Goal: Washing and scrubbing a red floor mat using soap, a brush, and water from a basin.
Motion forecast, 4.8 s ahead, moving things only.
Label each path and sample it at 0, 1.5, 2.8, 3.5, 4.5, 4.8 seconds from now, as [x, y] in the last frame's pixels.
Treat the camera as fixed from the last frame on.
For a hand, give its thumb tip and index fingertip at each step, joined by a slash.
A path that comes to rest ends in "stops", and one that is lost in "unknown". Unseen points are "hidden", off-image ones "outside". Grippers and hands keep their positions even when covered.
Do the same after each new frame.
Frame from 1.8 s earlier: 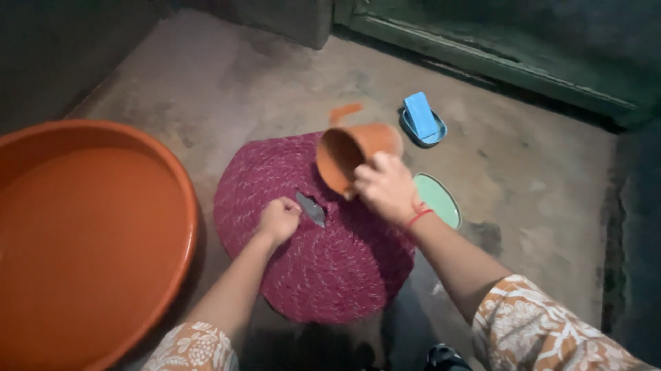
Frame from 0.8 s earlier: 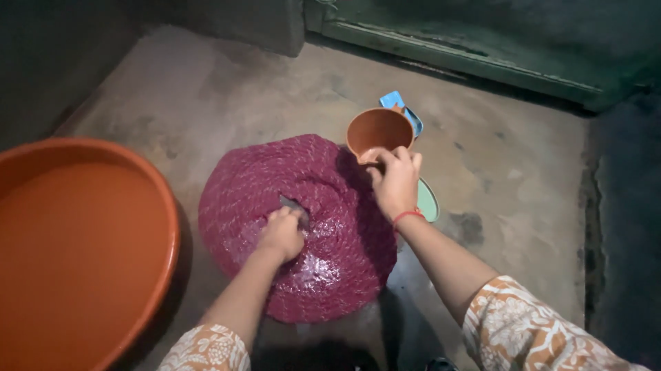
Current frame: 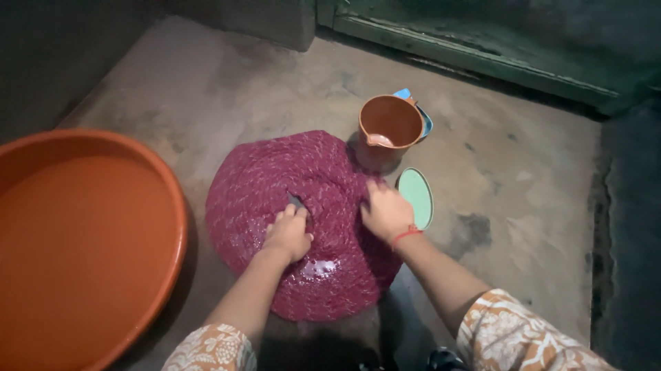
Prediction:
round red woven floor mat: [304, 226] [311, 234] [287, 221] [292, 211] [293, 231] [294, 229]
left hand: [312, 239]/[307, 222] [283, 198]/[273, 180] [245, 227]/[224, 212] [300, 230]/[285, 187] [293, 230]/[272, 213] [289, 224]/[270, 202]
right hand: [365, 207]/[372, 190] [364, 199]/[346, 178] [306, 243]/[285, 202] [298, 238]/[289, 192] [309, 232]/[295, 192] [301, 228]/[305, 188]

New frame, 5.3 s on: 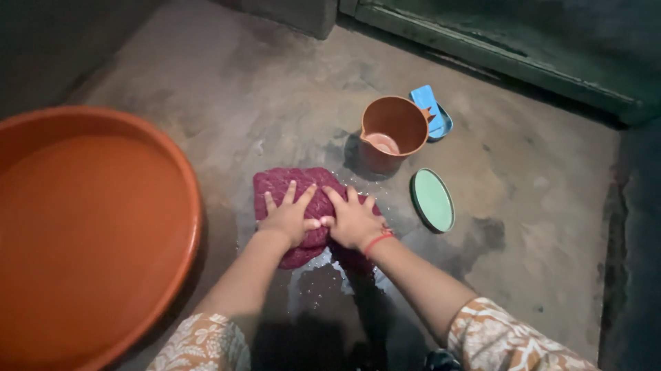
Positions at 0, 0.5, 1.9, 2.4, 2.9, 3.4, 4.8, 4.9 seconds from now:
left hand: [321, 227]/[316, 186] [317, 221]/[319, 188] [304, 253]/[313, 196] [313, 244]/[306, 189] [315, 234]/[309, 186] [315, 228]/[307, 182] [286, 244]/[307, 205] [281, 246]/[292, 209]
right hand: [322, 224]/[326, 190] [327, 218]/[329, 191] [337, 248]/[342, 175] [330, 252]/[334, 191] [324, 242]/[337, 190] [325, 237]/[338, 190] [350, 236]/[364, 197] [355, 219]/[368, 190]

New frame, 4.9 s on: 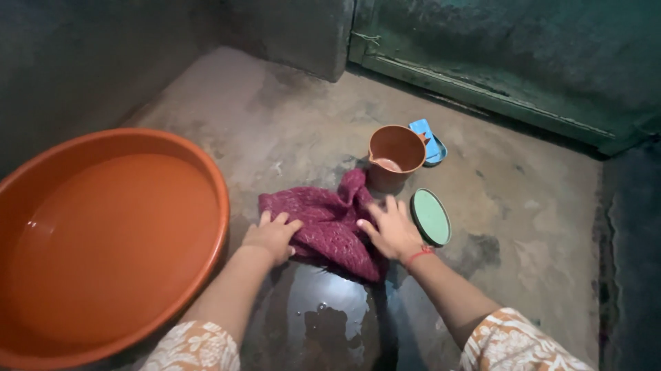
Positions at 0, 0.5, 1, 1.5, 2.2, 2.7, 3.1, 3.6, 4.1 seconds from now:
round red woven floor mat: [328, 227] [319, 224] [322, 230] [323, 232] [318, 230] [322, 231] [319, 238] [319, 249] [314, 252]
left hand: [290, 254]/[300, 221] [311, 252]/[319, 199] [309, 246]/[324, 202] [310, 247]/[318, 209] [305, 211]/[285, 211] [279, 179]/[264, 186] [283, 222]/[269, 219] [320, 237]/[315, 200] [292, 244]/[313, 213]
right hand: [355, 230]/[366, 206] [328, 250]/[326, 193] [337, 234]/[338, 206] [338, 235]/[335, 210] [364, 228]/[346, 205] [369, 197]/[359, 164] [352, 231]/[331, 220] [354, 242]/[343, 216] [319, 255]/[319, 217]

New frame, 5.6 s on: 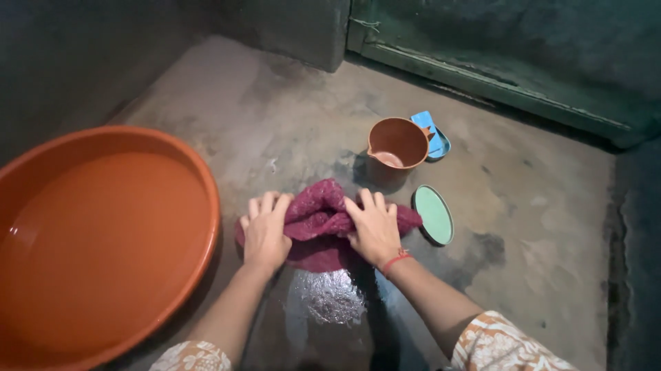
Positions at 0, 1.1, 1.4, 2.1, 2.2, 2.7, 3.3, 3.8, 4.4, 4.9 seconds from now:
left hand: [280, 235]/[291, 201] [317, 244]/[321, 203] [322, 240]/[321, 196] [314, 246]/[320, 204] [315, 249]/[318, 207] [313, 257]/[313, 215] [318, 248]/[317, 214] [318, 237]/[316, 209] [293, 230]/[296, 210] [273, 249]/[294, 208]
right hand: [343, 240]/[345, 202] [328, 237]/[338, 197] [334, 230]/[340, 194] [350, 229]/[344, 199] [354, 223]/[350, 202] [331, 255]/[334, 214] [334, 243]/[334, 208] [334, 233]/[336, 201] [351, 217]/[344, 197] [344, 245]/[342, 216]

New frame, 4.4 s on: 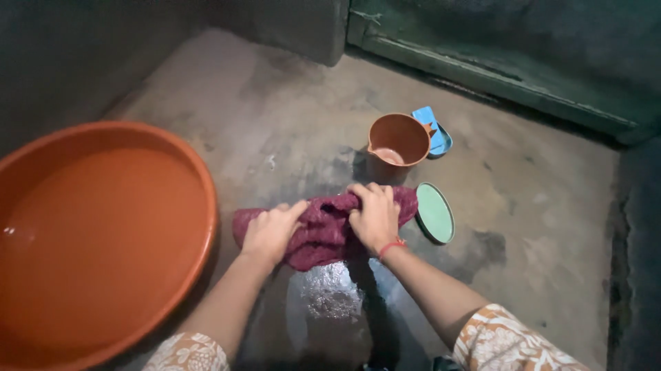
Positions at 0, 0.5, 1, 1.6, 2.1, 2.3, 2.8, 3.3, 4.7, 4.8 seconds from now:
round red woven floor mat: [324, 227] [319, 216] [319, 217] [319, 212] [324, 211] [329, 209] [329, 229] [325, 224] [337, 189] [336, 206]
left hand: [299, 225]/[303, 205] [280, 244]/[301, 203] [299, 255]/[303, 208] [286, 240]/[295, 225] [281, 216]/[287, 203] [289, 190]/[288, 182] [324, 255]/[318, 195] [318, 245]/[329, 197] [299, 174]/[311, 145] [298, 208]/[307, 162]
right hand: [358, 213]/[351, 193] [350, 241]/[349, 212] [346, 250]/[341, 207] [349, 232]/[345, 214] [340, 198]/[342, 198] [360, 175]/[355, 182] [354, 226]/[344, 191] [331, 231]/[350, 194] [373, 177]/[361, 149] [362, 202]/[345, 179]

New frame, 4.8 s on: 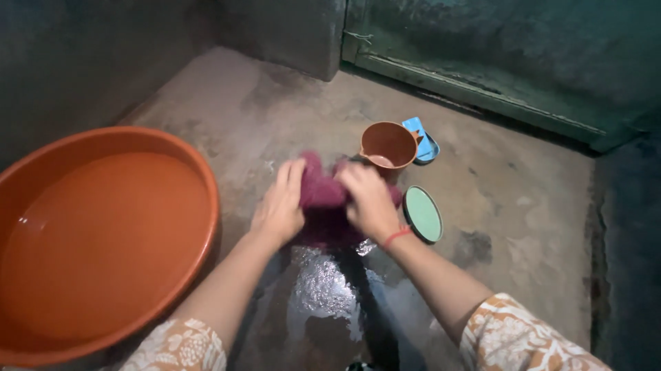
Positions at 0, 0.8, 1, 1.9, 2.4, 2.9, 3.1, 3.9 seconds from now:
round red woven floor mat: [330, 204] [334, 217] [334, 214] [318, 212] stops
orange plastic mug: [387, 150] [387, 150] [387, 150] [387, 150] [400, 142] [407, 145] [394, 146] [372, 161]
left hand: [295, 206]/[304, 163] [296, 205]/[307, 188] [295, 202]/[305, 184] [285, 241]/[273, 209] [311, 237]/[309, 203] [295, 240]/[306, 231] [293, 250]/[303, 241] [307, 210]/[317, 189]
right hand: [354, 201]/[339, 179] [374, 245]/[375, 191] [380, 209]/[378, 197] [367, 246]/[353, 229] [376, 186]/[377, 153] [389, 179]/[397, 173] [394, 182]/[396, 175] [344, 213]/[348, 208]

